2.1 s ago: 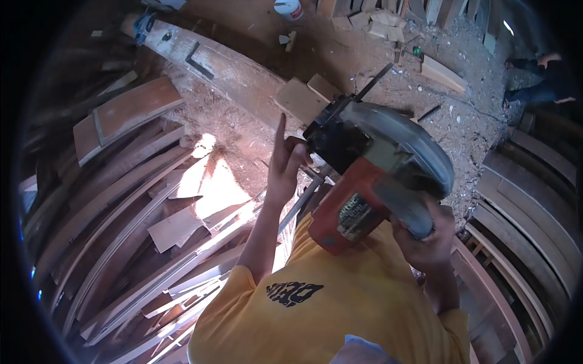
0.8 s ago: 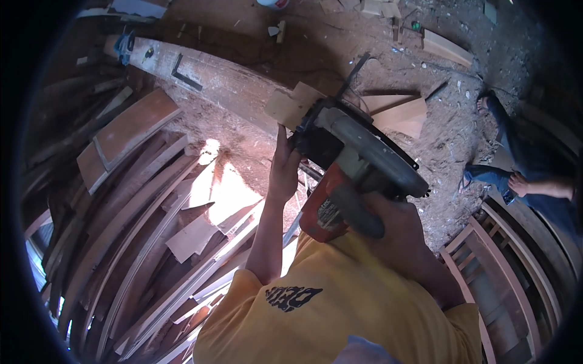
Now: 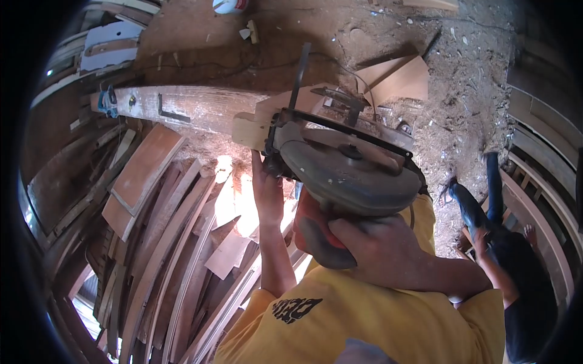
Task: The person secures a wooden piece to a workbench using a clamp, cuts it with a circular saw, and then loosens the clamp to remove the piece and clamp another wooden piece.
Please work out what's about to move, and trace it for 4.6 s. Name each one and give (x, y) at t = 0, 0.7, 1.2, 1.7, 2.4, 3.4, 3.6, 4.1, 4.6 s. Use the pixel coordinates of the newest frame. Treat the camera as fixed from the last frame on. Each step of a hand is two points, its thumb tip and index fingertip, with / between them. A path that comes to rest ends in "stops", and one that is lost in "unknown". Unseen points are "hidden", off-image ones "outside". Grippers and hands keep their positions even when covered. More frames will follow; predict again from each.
red and grey circular saw: (339, 177) (331, 174) (324, 170) (317, 170) (309, 165) (297, 162) (295, 161) (290, 159) (286, 158)
left hand: (277, 169)/(258, 139) (269, 165)/(252, 137) (262, 163)/(244, 138) (257, 161)/(242, 137) (252, 159)/(237, 133) (243, 158)/(229, 133) (242, 158)/(229, 132) (234, 156)/(223, 133) (231, 155)/(221, 134)
right hand: (345, 248)/(340, 232) (333, 244)/(332, 228) (324, 240)/(327, 229) (320, 237)/(313, 221) (312, 235)/(303, 221) (299, 230)/(288, 215) (295, 231)/(283, 213) (291, 230)/(278, 211) (287, 232)/(272, 209)

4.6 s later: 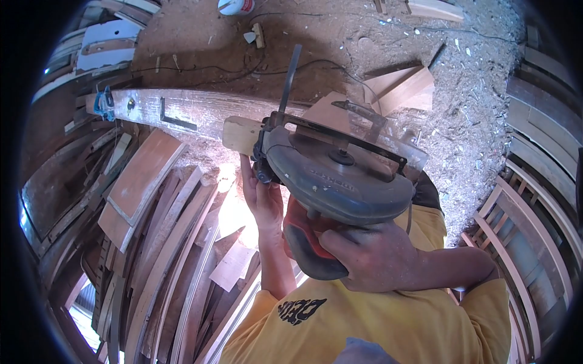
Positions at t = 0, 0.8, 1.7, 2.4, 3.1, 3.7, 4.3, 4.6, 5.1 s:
red and grey circular saw: (331, 182) (317, 178) (251, 152) (413, 262) (538, 256) outside outside (225, 18) (248, 6)
left hand: (262, 174)/(246, 149) (254, 168)/(237, 143) (218, 171)/(202, 146) (352, 290)/(315, 288) (498, 280)/(493, 291) (437, 26)/(352, 26) (343, 76)/(324, 185) (349, 62)/(405, 149) (366, 13)/(433, 62)
right hand: (340, 260)/(328, 240) (327, 254)/(312, 236) (235, 225)/(233, 205) (469, 305)/(466, 301) (547, 280)/(545, 277) unknown

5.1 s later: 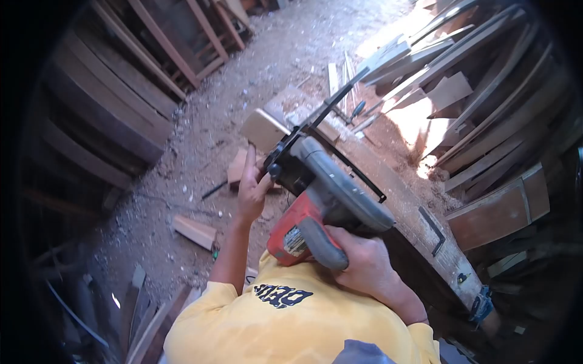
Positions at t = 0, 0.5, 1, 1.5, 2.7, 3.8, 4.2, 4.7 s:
red and grey circular saw: (321, 196) (361, 204) (360, 183) (358, 172) (351, 168) (344, 161) (343, 156) (335, 155)
left hand: (273, 172)/(252, 144) (315, 189)/(295, 164) (314, 169)/(297, 150) (313, 163)/(294, 144) (312, 148)/(294, 135) (299, 138)/(283, 132) (300, 132)/(283, 126) (291, 135)/(274, 128)
right hand: (326, 260)/(323, 230) (372, 236)/(376, 219) (372, 200)/(378, 188) (369, 194)/(373, 180) (363, 194)/(363, 177) (360, 180)/(362, 172) (355, 172)/(359, 168) (349, 166)/(353, 163)

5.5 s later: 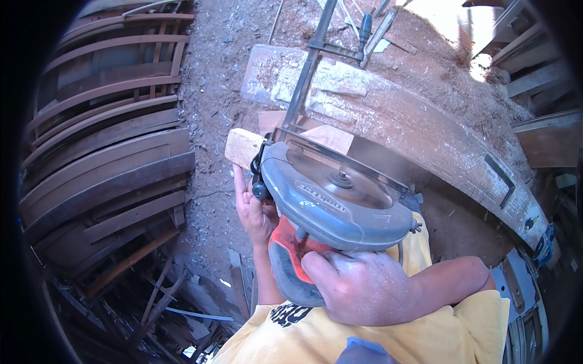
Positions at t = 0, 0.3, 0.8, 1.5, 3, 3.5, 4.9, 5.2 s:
red and grey circular saw: (322, 205) (316, 202) (307, 198) (278, 184) (195, 254) (453, 317) (430, 201) (439, 210)
left hand: (258, 189)/(238, 166) (253, 186)/(235, 164) (247, 184)/(231, 161) (232, 175)/(219, 153) (177, 214)/(158, 189) (327, 192)/(341, 159) (327, 176)/(343, 150) (330, 173)/(344, 152)
right hand: (321, 276)/(329, 275) (315, 274)/(322, 272) (305, 270)/(313, 266) (277, 256)/(283, 253) (241, 298)/(221, 281) (430, 334)/(441, 329) (426, 200)/(428, 201) (418, 207)/(419, 202)

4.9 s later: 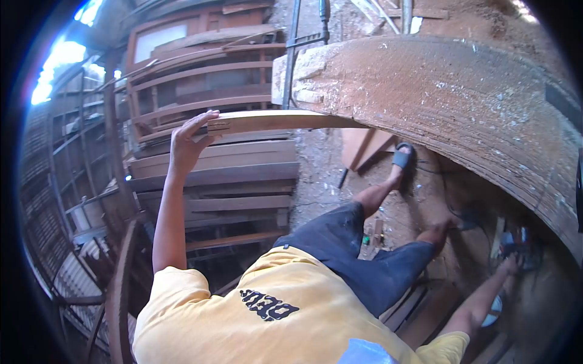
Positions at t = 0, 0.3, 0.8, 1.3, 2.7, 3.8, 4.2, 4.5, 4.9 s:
red and grey circular saw: (519, 250) (507, 258) hidden hidden hidden hidden hidden hidden hidden
left hand: (219, 137)/(218, 113) (219, 134)/(213, 114) (206, 146)/(194, 127) (200, 154)/(213, 126) (283, 109)/(287, 109) stops
right hand: (515, 249)/(519, 251) (474, 246)/(480, 239) (325, 103)/(337, 89) (306, 15)/(318, 14) (328, 3)/(337, 6) (327, 1)/outside outside outside outside/(340, 1)

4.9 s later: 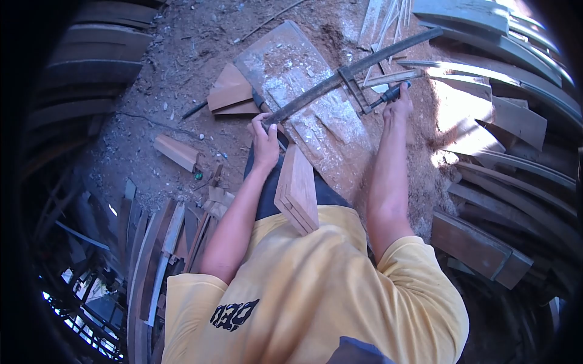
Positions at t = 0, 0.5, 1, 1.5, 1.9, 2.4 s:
wooden plank with slotted end: (297, 189) (297, 189) (297, 189) (293, 186) (319, 227) (263, 185)
metal bar clamp with blue handle: (346, 74) (346, 74) (346, 75) (330, 85) (327, 87) (298, 95)
right hand: (407, 85)/(399, 81) (405, 85)/(398, 83) (404, 86)/(401, 86) (279, 220)/(286, 187) (319, 277)/(333, 259) (263, 205)/(272, 197)

